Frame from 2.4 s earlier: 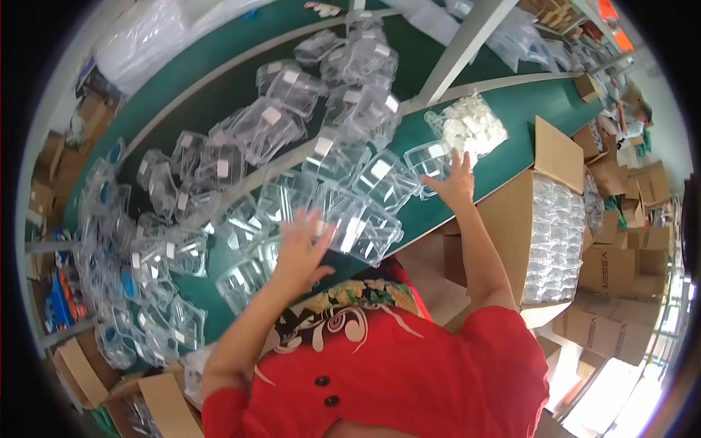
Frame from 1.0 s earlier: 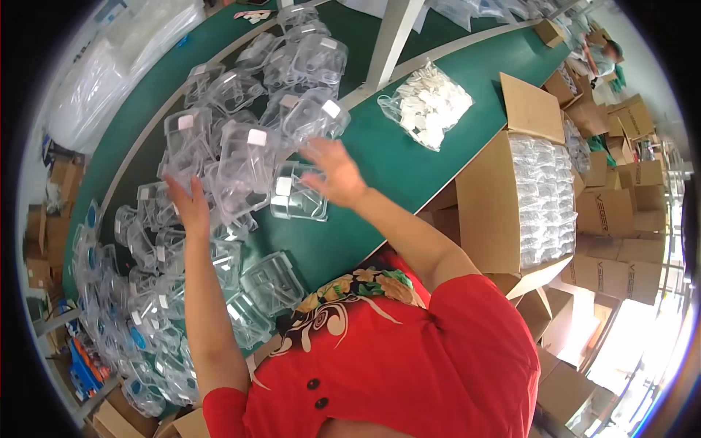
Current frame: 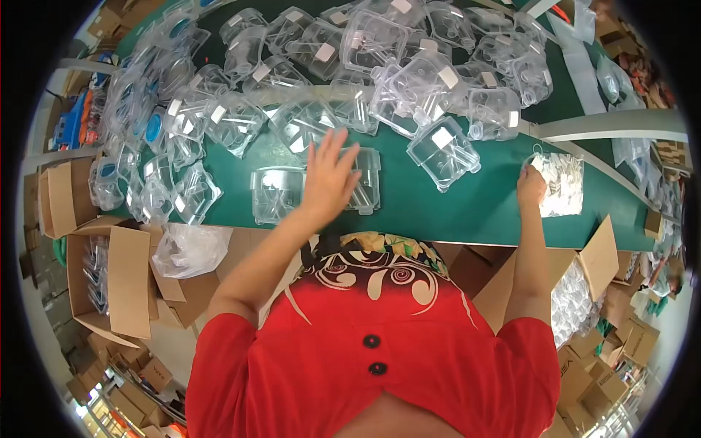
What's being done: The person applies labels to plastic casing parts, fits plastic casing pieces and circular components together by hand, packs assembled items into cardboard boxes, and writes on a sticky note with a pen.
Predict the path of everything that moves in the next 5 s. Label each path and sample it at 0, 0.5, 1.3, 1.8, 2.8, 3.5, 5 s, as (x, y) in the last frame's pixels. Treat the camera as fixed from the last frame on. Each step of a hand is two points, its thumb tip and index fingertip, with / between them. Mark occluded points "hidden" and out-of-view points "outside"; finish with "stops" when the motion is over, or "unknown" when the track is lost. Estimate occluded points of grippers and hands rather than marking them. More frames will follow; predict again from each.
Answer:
clear plastic casing: (277, 195) (277, 195) (267, 202) stops
bunch of white labels: hidden hidden hidden (545, 186) (532, 198) (480, 194) (309, 229)
small white label: hidden hidden hidden (486, 185) hidden (469, 187) hidden
left hand: (356, 174)/(359, 146) (342, 149)/(339, 122) (292, 203)/(294, 174) (363, 184)/(378, 159) (445, 214)/(458, 207) (465, 166)/(472, 178) (328, 200)/(321, 213)
right hand: (525, 172)/(528, 167) (524, 171)/(536, 157) (522, 174)/(527, 161) (548, 184)/(548, 181) (532, 195)/(534, 191) (479, 191)/(481, 187) (498, 171)/(503, 165)

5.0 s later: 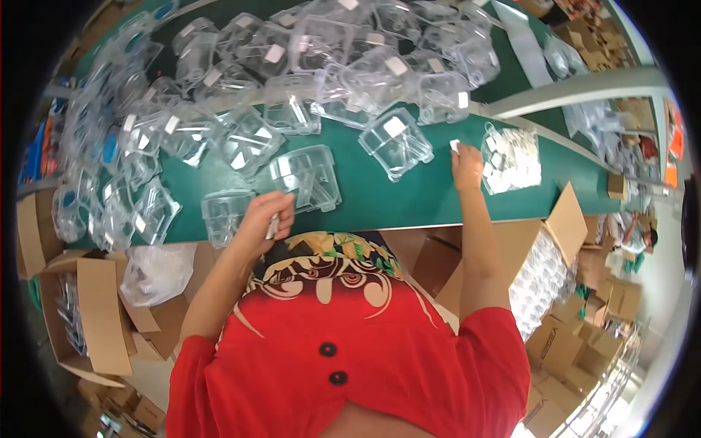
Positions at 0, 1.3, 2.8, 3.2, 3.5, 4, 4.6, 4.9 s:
bunch of white labels: (272, 227) hidden hidden hidden hidden hidden hidden (192, 205)
left hand: (288, 194)/(282, 209) (288, 181)/(276, 155) (241, 178)/(246, 178) (221, 155)/(232, 161) (217, 139)/(214, 135) (221, 146)/(216, 132) (223, 136)/(211, 130) (170, 177)/(193, 171)
right hand: (454, 152)/(457, 145) (303, 179)/(294, 169) (243, 173)/(251, 174) (229, 165)/(224, 151) (232, 136)/(220, 131) (238, 138)/(224, 137) (234, 135)/(222, 123) (203, 197)/(190, 180)

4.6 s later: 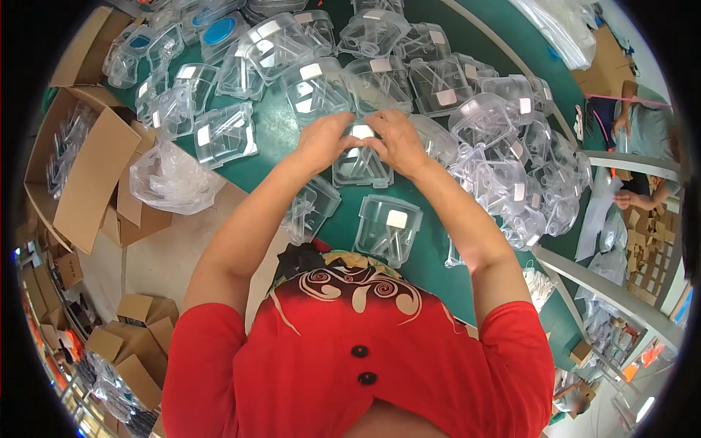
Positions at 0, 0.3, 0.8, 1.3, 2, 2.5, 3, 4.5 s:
clear plastic casing: (310, 208) (310, 208) (310, 208) (294, 207) (297, 207) (298, 209) (314, 93) (316, 41)
clear plastic casing: (434, 140) (434, 140) (434, 140) (434, 140) (434, 140) (434, 140) (426, 145) (459, 147)
bunch of white labels: hidden (283, 171) (252, 223) hidden hidden hidden hidden hidden
left hand: (360, 135)/(350, 116) (281, 128)/(308, 140) (272, 172)/(298, 204) (272, 200)/(282, 198) (289, 192)/(301, 174) (294, 202)/(305, 178) (290, 90)/(294, 56) (384, 141)/(409, 117)
right hand: (369, 141)/(367, 121) (315, 187)/(314, 161) (271, 227)/(271, 211) (296, 231)/(301, 213) (297, 216)/(300, 202) (302, 211)/(311, 188) (406, 173)/(424, 145) (466, 183)/(481, 161)

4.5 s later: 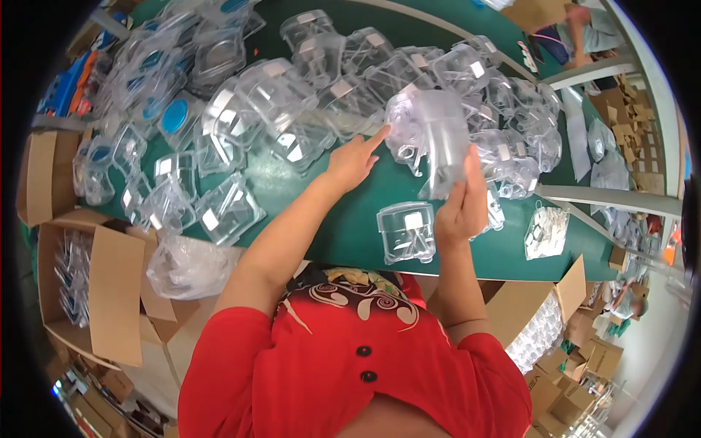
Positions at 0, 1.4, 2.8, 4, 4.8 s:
clear plastic casing: (442, 142) (293, 229) (300, 222) (240, 200) hidden
left hand: (373, 159)/(386, 129) (237, 181)/(266, 173) (289, 199)/(293, 180) (258, 212)/(241, 189) (76, 293)/(61, 286)
right hand: (463, 175)/(469, 153) (311, 236)/(329, 204) (311, 218)/(308, 212) (255, 212)/(241, 182) (147, 235)/(128, 206)

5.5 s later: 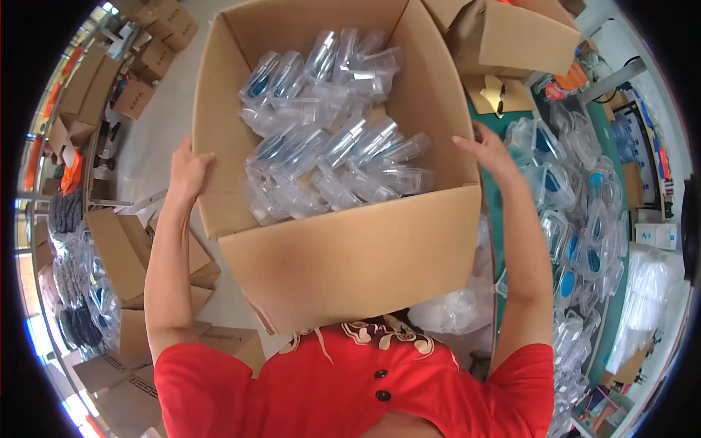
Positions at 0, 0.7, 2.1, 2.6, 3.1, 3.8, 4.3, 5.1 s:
cardboard box of assembled casings: (334, 159) (262, 240) (246, 299) (252, 296) (265, 297) hidden hidden hidden
clear plastic casing: hidden hidden hidden hidden hidden (529, 341) (541, 334) (560, 298)
clear plastic casing: (500, 268) (500, 268) (500, 268) (500, 268) (500, 268) (500, 268) (521, 275) (533, 279)
left hand: (211, 152)/(210, 137) (164, 301)/(161, 278) (229, 329)/(225, 322) (271, 344)/(266, 338) (307, 356)/(308, 349) (494, 298)/(508, 278) (524, 293)/(546, 276) (571, 244)/(580, 221)
right hand: (457, 136)/(463, 122) (419, 259)/(403, 212) (287, 275)/(283, 263) (308, 291)/(309, 283) (372, 350)/(375, 341) (509, 347)/(540, 338) (520, 344)/(555, 335) (570, 305)/(561, 286)

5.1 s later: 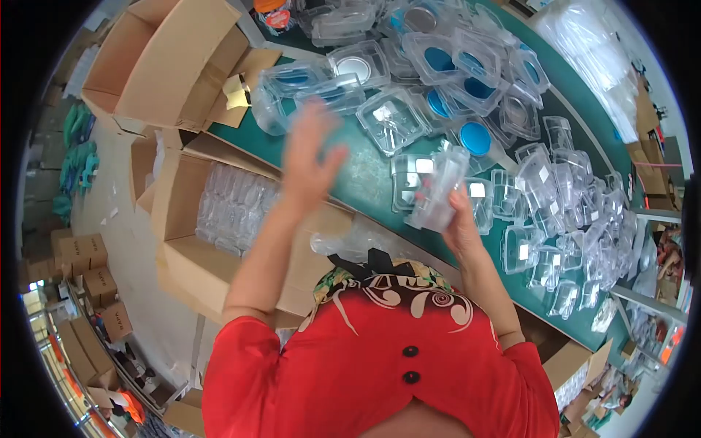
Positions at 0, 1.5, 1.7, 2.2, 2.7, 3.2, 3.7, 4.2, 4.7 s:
clear plastic casing: (440, 188) (466, 211) (487, 216) (440, 199) (397, 227) (457, 215) (480, 231) (470, 230) (472, 228)
clear casing with blue disc: (475, 59) (475, 59) (475, 59) (475, 59) (508, 47) (481, 239) (511, 240) (504, 236) (502, 234)
left hand: (351, 152)/(338, 117) (429, 158)/(435, 152) (447, 83)/(450, 62) (401, 142)/(465, 176) (335, 228)/(403, 188) (461, 238)/(452, 182) (487, 295)/(464, 174) (478, 296)/(454, 174) (480, 299)/(453, 173)
right hand: (449, 191)/(440, 167) (507, 204)/(447, 182) (527, 214)/(469, 188) (512, 130)/(506, 110) (529, 66)/(529, 54) (484, 219)/(492, 189) (497, 294)/(525, 202) (484, 295)/(516, 196) (483, 289)/(514, 194)

